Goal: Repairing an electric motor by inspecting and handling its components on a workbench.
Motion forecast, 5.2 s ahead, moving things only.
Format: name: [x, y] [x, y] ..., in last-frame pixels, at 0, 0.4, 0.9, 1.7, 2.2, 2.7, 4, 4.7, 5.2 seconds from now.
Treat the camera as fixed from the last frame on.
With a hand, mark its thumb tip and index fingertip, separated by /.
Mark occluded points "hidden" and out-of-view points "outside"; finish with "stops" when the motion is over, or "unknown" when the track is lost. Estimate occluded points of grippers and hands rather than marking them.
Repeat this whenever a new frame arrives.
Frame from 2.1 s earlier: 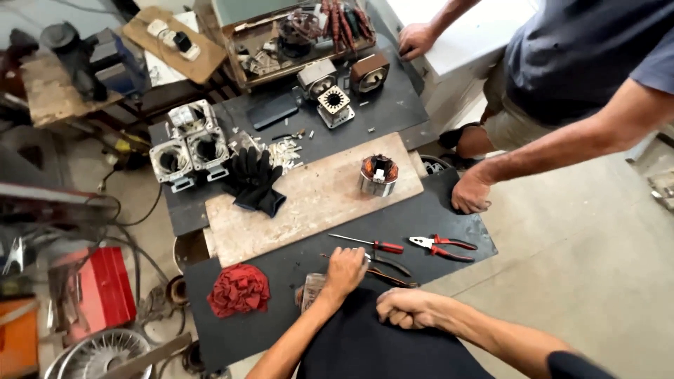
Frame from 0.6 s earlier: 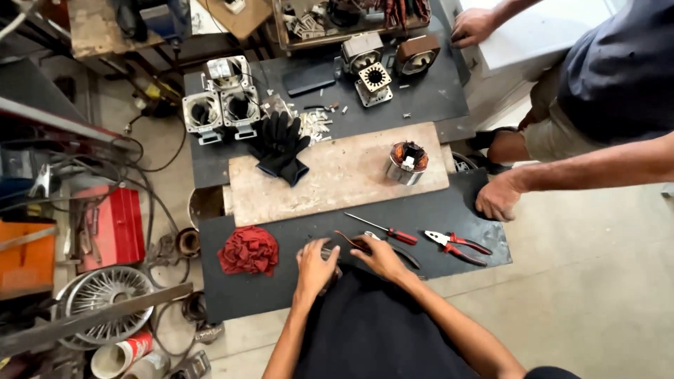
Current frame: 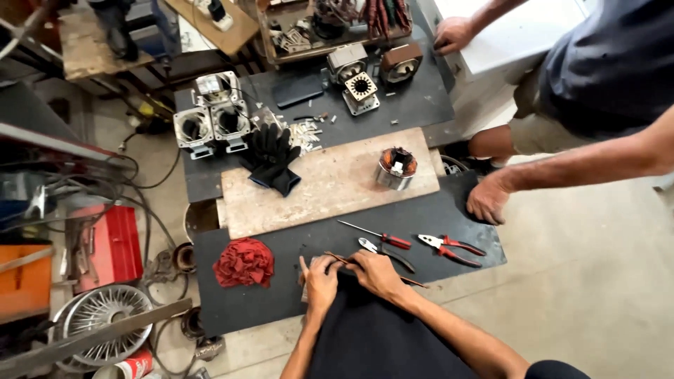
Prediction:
bundle of copper wire strands: [353, 264] [345, 258] [347, 263] hidden hidden hidden [398, 243] stops
left hand: [344, 261]/[341, 261] [338, 258]/[340, 258] [342, 259]/[339, 260] [301, 272]/[301, 267] [299, 274]/[300, 268] [293, 275]/[294, 271] [302, 272]/[302, 267] [296, 273]/[297, 269] [296, 271]/[297, 271]
right hand: [348, 266]/[350, 264] [344, 267]/[345, 256] [347, 262]/[350, 269] [341, 275]/[335, 272] [345, 265]/[342, 272] [339, 264]/[340, 262] [337, 290]/[335, 274] [334, 277]/[335, 272] [329, 285]/[331, 278]

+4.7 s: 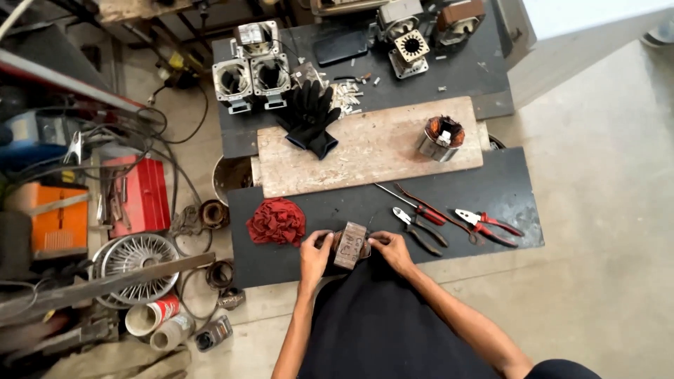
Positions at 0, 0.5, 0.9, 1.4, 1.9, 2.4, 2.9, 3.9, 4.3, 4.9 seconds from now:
left hand: [331, 233]/[331, 230] [329, 232]/[329, 232] [333, 246]/[333, 241] [333, 249]/[338, 244] [328, 240]/[331, 233] [334, 249]/[340, 245] [326, 232]/[331, 228] [325, 231]/[331, 229] [329, 240]/[332, 234] [332, 245]/[337, 239]
right hand: [366, 241]/[366, 236] [361, 249]/[362, 242] [369, 260]/[374, 250] [376, 246]/[377, 239] [363, 244]/[366, 238] [369, 251]/[373, 244] [367, 241]/[372, 236] [365, 242]/[369, 236] [367, 249]/[367, 240] [371, 250]/[370, 244]

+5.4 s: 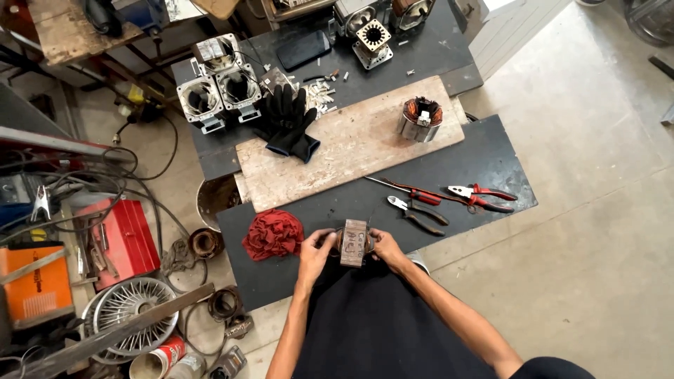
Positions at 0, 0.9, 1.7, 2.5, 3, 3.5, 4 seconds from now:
left hand: [335, 236]/[335, 230] [327, 231]/[331, 228] [327, 244]/[326, 243] [331, 239]/[332, 233] [332, 234]/[332, 230] [335, 249]/[338, 243] [329, 248]/[334, 252]
right hand: [358, 241]/[360, 238] [375, 237]/[375, 231] [368, 241]/[365, 234] [370, 239]/[373, 232] [365, 235]/[367, 230] [380, 237]/[378, 233] [378, 236]/[373, 233]

